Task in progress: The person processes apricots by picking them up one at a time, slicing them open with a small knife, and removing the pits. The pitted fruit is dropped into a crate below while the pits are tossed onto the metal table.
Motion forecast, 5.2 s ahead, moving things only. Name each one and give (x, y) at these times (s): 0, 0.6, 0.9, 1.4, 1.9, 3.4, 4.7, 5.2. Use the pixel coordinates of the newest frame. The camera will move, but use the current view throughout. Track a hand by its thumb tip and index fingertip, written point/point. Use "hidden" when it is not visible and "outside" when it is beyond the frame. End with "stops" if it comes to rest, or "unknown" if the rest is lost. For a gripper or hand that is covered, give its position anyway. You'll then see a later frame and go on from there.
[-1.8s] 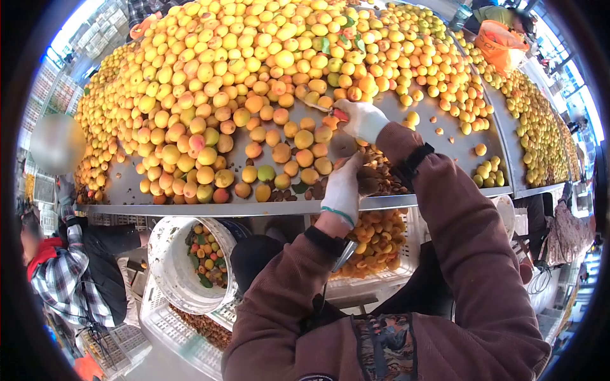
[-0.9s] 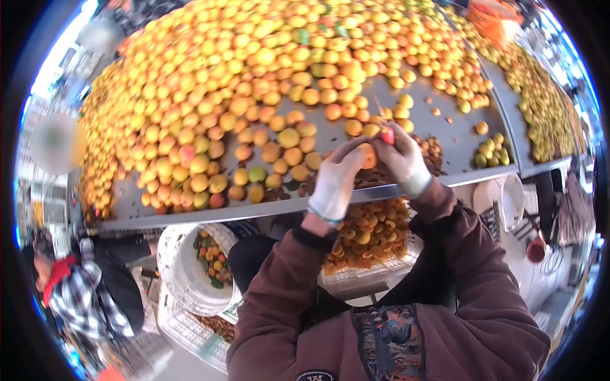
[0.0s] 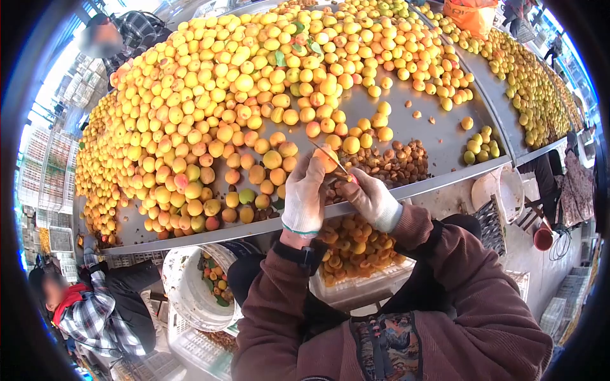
small curved knife with red handle: (341, 169) (336, 173) (339, 170) (338, 171) (348, 155) (359, 137) (302, 129) (328, 130)
yellow-orange apricot: (325, 159) (323, 156) (320, 155) (313, 149) (348, 169) (348, 167) hidden hidden
red-blushed apricot: (313, 130) (313, 130) (313, 130) (313, 130) (313, 130) (313, 130) (306, 115) (316, 157)
left hand: (315, 156)/(327, 147) (304, 151)/(332, 152) (298, 147)/(324, 154) (309, 148)/(321, 143) (339, 172)/(350, 167) (341, 171)/(347, 151) (363, 206)/(365, 206) (304, 152)/(315, 147)
right hand: (343, 184)/(343, 185) (335, 185)/(338, 175) (338, 182)/(336, 176) (338, 182)/(339, 170) (341, 183)/(345, 161) (358, 164)/(347, 160) (313, 137)/(315, 124) (329, 146)/(330, 160)

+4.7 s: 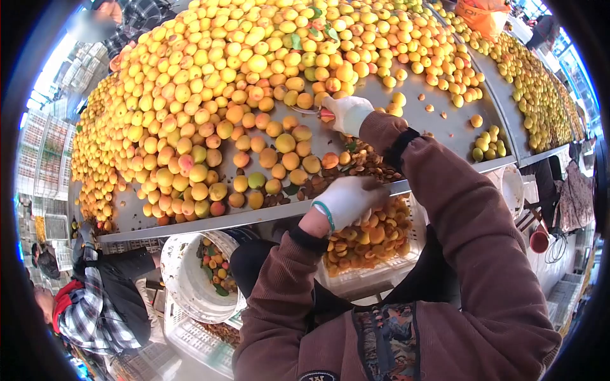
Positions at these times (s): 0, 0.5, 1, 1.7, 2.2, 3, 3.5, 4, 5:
small curved knife with red handle: (318, 113) (356, 114) (372, 150) (373, 150) (373, 156) (362, 161) (363, 156) (364, 157) (350, 164)
red-blushed apricot: (322, 99) (338, 142) (342, 143) (363, 139) (367, 142) (363, 140) (353, 141) (359, 140) (350, 147)
left hand: (383, 194)/(383, 194) (330, 135)/(339, 130) (315, 137)/(346, 134) (347, 143)/(355, 126) (354, 148)/(358, 129) (353, 138)/(364, 134) (333, 136)/(346, 136) (353, 135)/(352, 129) (330, 134)/(356, 151)
right hand: (329, 122)/(331, 109) (357, 130)/(355, 145) (373, 165)/(360, 167) (377, 163)/(359, 164) (375, 170)/(363, 172) (363, 171)/(361, 167) (366, 166)/(358, 170) (366, 168)/(359, 164) (351, 174)/(360, 168)

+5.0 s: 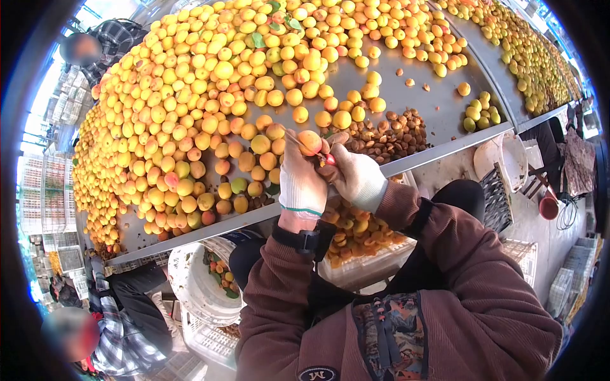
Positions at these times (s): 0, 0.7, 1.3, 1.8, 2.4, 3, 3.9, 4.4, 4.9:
small curved knife with red handle: (321, 157) (335, 134) (339, 136) (390, 94) (348, 116) (338, 90) (329, 97) (362, 104) (369, 123)
red-blushed apricot: (309, 143) (322, 155) (333, 166) (349, 172) hidden hidden hidden hidden hidden
large yellow apricot: (341, 120) (341, 120) (341, 120) (341, 120) hidden hidden (314, 122) (345, 126) (348, 140)
small orange-red apricot: hidden (305, 155) (305, 155) (305, 155) (305, 155) (301, 145) (293, 128) (298, 131) hidden
left hand: (290, 131)/(322, 144) (331, 144)/(336, 141) (314, 140)/(339, 141) (330, 140)/(354, 154) (329, 141)/(339, 133) (298, 126)/(311, 129) (271, 122)/(293, 122) (280, 121)/(295, 121) (337, 156)/(347, 153)
right hand: (323, 168)/(333, 159) (336, 154)/(347, 150) (345, 149)/(346, 151) (369, 92)/(371, 121) (318, 116)/(324, 123) (305, 102)/(310, 105) (320, 115)/(317, 119) (350, 125)/(347, 115) (350, 147)/(348, 127)

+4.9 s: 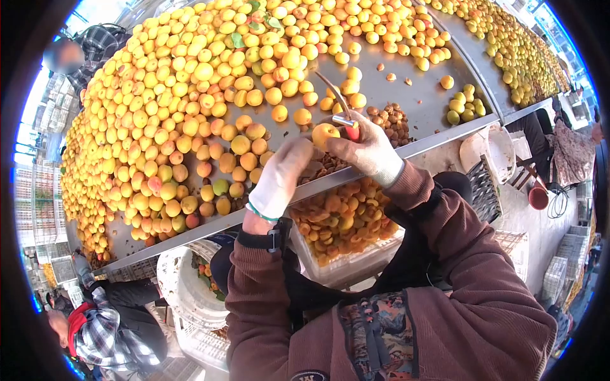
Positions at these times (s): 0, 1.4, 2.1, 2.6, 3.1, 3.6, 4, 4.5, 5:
small curved knife with red handle: (346, 118) (319, 136) (315, 146) stops
large yellow apricot: (325, 137) (302, 143) (296, 135) stops
left hand: (314, 154)/(325, 150) (308, 141)/(304, 134) (281, 132)/(300, 119) (304, 135)/(295, 117) (301, 125)/(293, 108) (289, 125)/(303, 126) (296, 128)/(310, 126) (299, 129)/(309, 123) (301, 131)/(308, 127)
right hand: (327, 144)/(325, 124) (320, 149)/(323, 150) (316, 160)/(310, 137) (314, 162)/(317, 157) (309, 158)/(316, 152) (312, 165)/(312, 146) (316, 162)/(315, 149) (313, 162)/(310, 144) (316, 167)/(315, 153)

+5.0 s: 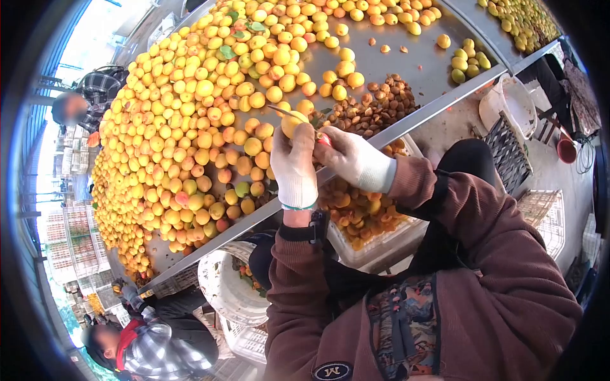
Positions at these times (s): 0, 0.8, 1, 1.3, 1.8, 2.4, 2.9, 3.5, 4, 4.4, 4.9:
small curved knife with red handle: (315, 132) (315, 145) (314, 146) (315, 146) (327, 110) (320, 114) (321, 117) (335, 109) (375, 72) (373, 75) (344, 157)
large yellow apricot: (295, 125) (300, 135) (299, 139) (293, 137) (301, 136) hidden hidden (333, 145) (353, 164) (351, 166) hidden
left hand: (292, 122)/(303, 117) (276, 134)/(305, 122) (276, 136)/(305, 125) (280, 133)/(291, 121) (284, 131)/(297, 113) (311, 127)/(325, 123) (318, 131)/(333, 122) (315, 128)/(335, 129) (332, 134)/(356, 140) (336, 135)/(360, 138) (348, 148)/(357, 137)
right hand: (318, 153)/(316, 140) (321, 161)/(321, 134) (320, 162)/(322, 135) (321, 163)/(325, 148) (325, 132)/(334, 128) (321, 131)/(334, 128) (329, 130)/(338, 127) (336, 119)/(339, 119) (348, 78)/(356, 110) (346, 81)/(361, 111) (317, 156)/(326, 153)

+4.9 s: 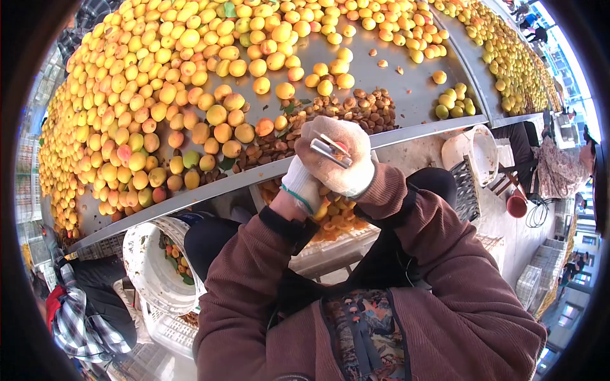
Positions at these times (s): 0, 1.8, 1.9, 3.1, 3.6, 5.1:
small curved knife with red handle: (331, 150) (314, 101) (342, 73) (323, 93) (312, 116) (295, 122)
small orange-red apricot: (264, 127) (264, 127) (264, 127) (303, 114) (288, 110) (281, 110)
left hand: (324, 144)/(336, 136) (279, 106)/(294, 113) (328, 143)/(326, 141) (282, 109)/(304, 105) (272, 101)/(289, 94) (257, 98)/(291, 105)
right hand: (300, 140)/(312, 140) (311, 117)/(323, 104) (326, 90)/(336, 80) (315, 117)/(308, 98) (313, 130)/(318, 131) (292, 134)/(297, 112)

